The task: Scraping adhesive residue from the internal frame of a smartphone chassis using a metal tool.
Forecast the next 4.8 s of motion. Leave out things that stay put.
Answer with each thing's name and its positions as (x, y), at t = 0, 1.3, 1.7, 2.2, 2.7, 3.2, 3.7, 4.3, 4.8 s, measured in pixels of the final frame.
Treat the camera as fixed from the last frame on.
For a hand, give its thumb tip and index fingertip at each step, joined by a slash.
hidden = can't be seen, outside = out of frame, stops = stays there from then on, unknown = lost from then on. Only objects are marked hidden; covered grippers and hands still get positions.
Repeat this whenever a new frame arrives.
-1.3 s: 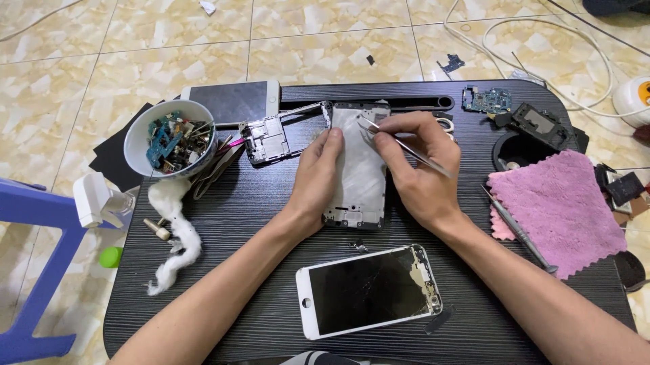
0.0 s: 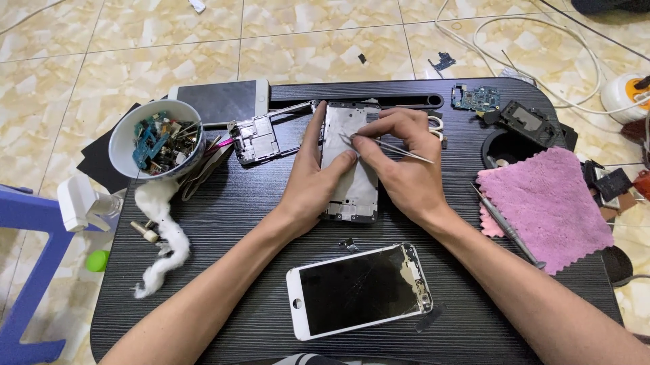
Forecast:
silver smartphone chassis frame: (351, 162) (352, 162) (352, 162) (351, 162) (351, 161) (350, 162) (346, 160) (338, 162) (336, 156)
metal tweezers: (387, 148) (387, 148) (389, 145) (387, 148) (386, 149) (388, 146) (414, 141) (410, 145) (405, 149)
left hand: (351, 153)/(319, 101) (350, 153)/(319, 99) (352, 155)/(321, 101) (354, 153)/(321, 100) (353, 151)/(319, 98) (352, 152)/(320, 99) (350, 151)/(315, 100) (329, 121)/(335, 132) (329, 132)/(299, 114)
right hand: (359, 139)/(364, 131) (359, 142)/(363, 134) (362, 137)/(365, 131) (358, 141)/(361, 134) (357, 143)/(360, 137) (359, 140)/(363, 133) (383, 116)/(382, 110) (365, 141)/(372, 126) (365, 141)/(372, 128)

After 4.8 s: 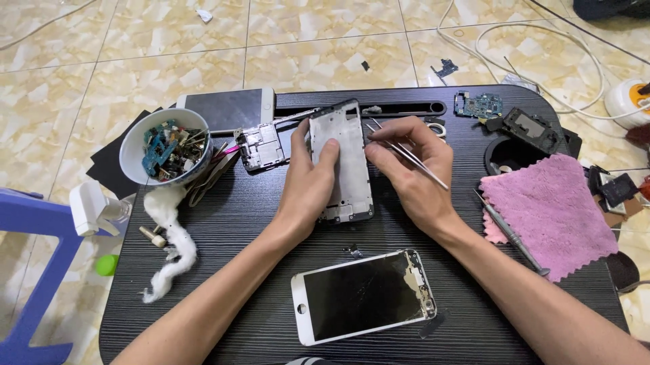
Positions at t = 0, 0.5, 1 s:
left hand: (333, 139)/(304, 121) (350, 133)/(367, 139) (364, 164)/(335, 125)
right hand: (369, 147)/(376, 135) (384, 135)/(371, 125) (398, 124)/(388, 125)

